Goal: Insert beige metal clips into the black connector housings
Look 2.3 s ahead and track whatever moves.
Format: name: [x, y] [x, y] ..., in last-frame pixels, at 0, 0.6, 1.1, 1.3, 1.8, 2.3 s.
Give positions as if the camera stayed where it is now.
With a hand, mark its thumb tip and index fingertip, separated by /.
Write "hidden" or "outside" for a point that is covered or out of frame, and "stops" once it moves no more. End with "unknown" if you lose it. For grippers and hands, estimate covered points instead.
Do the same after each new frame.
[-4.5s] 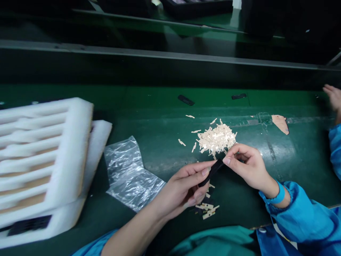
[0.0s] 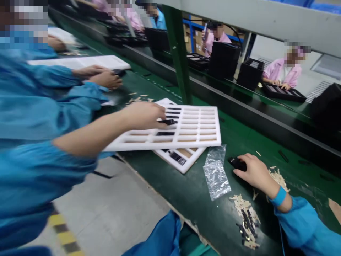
black connector housing: [238, 164] [244, 166] [260, 170] [259, 171] [245, 159] [243, 162]
black connector housing: [167, 122] [236, 165] [238, 164] [242, 161] hidden hidden
left hand: [171, 123]/[165, 123] [235, 169]/[242, 157] [241, 167]/[241, 166] [242, 159]/[244, 157] [243, 163]/[240, 162] [237, 167]/[237, 163]
right hand: [239, 169]/[239, 161] [240, 172]/[243, 178] [263, 177]/[265, 183] [262, 177]/[263, 184] [250, 165]/[248, 163] [245, 167]/[245, 165]

